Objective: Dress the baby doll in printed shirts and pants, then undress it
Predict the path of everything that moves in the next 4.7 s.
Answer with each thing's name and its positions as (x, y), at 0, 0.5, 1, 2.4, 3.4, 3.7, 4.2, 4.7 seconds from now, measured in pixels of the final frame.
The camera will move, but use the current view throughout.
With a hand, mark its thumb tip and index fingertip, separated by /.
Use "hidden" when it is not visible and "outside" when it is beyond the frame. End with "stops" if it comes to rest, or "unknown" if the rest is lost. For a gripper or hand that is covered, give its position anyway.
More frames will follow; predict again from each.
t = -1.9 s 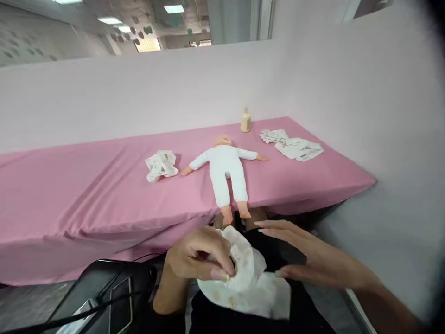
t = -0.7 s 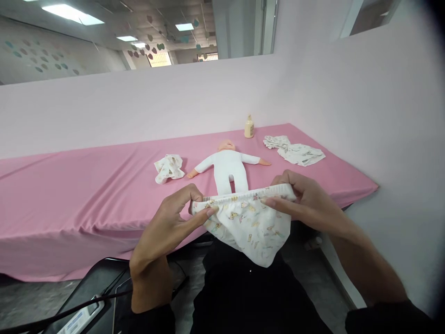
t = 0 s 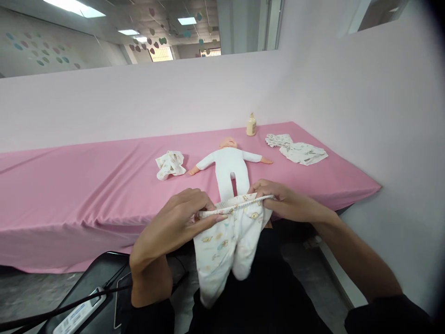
white baby pants with yellow print: (229, 237) (239, 223) (250, 245) (260, 258) (155, 190) (154, 192) stops
left hand: (220, 218)/(207, 220) (224, 204)/(208, 213) (264, 221)/(262, 212) (253, 243)/(237, 212) (154, 197)/(136, 195) (156, 197)/(136, 198) (186, 202)/(169, 197) (207, 202)/(203, 193)
right hand: (262, 203)/(253, 207) (262, 198)/(278, 205) (253, 225)/(256, 206) (256, 215)/(253, 208) (262, 214)/(255, 213) (262, 213)/(257, 212) (269, 215)/(266, 216) (262, 216)/(259, 218)

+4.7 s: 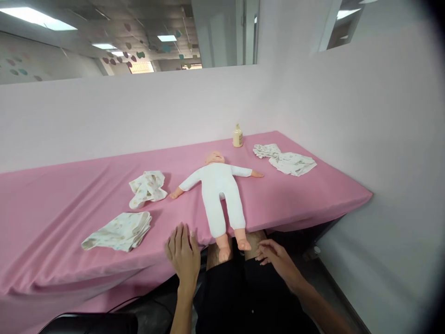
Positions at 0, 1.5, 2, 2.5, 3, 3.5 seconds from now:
white baby shirt with green print: (293, 163) (293, 163) (288, 162) (292, 165) (293, 235) (261, 243)

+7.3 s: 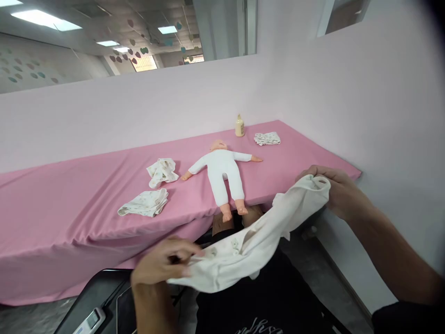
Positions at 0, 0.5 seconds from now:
white baby shirt with green print: (254, 243) (286, 233)
left hand: (213, 262)/(219, 250) (259, 235)/(252, 240)
right hand: (305, 184)/(304, 185) (296, 189)/(302, 196)

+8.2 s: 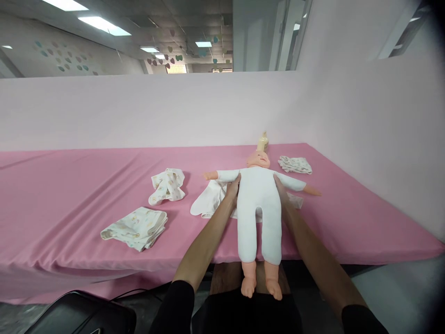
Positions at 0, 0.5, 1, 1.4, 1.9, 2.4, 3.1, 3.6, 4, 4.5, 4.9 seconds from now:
white baby shirt with green print: (217, 199) (217, 199) (228, 205) (227, 202) (227, 200) (222, 198) (219, 206) (222, 203) (224, 200) (230, 202) (227, 186)
left hand: (243, 173)/(242, 175) (244, 178)/(242, 179) (232, 180)/(230, 178) (225, 182)/(226, 179) (217, 191)/(213, 188) (204, 176)/(205, 174) (214, 177)/(208, 188) unknown

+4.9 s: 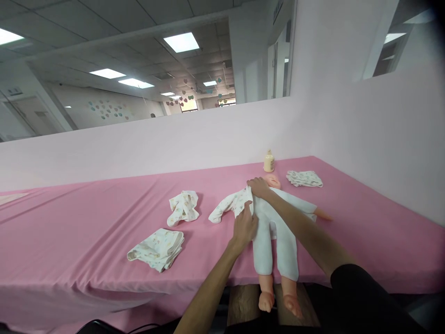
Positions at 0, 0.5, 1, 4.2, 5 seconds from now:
white baby shirt with green print: (238, 203) (245, 207) (245, 207) hidden (303, 209)
baby doll with white body: (273, 212) (274, 209) (272, 207) (266, 207) (262, 210)
left hand: (253, 217)/(253, 203) (264, 227)/(270, 218) (299, 206)/(304, 197) (306, 197)/(302, 195) (297, 195)/(295, 196)
right hand: (253, 187)/(249, 188) (285, 189)/(282, 189) (320, 201)/(324, 207) unknown

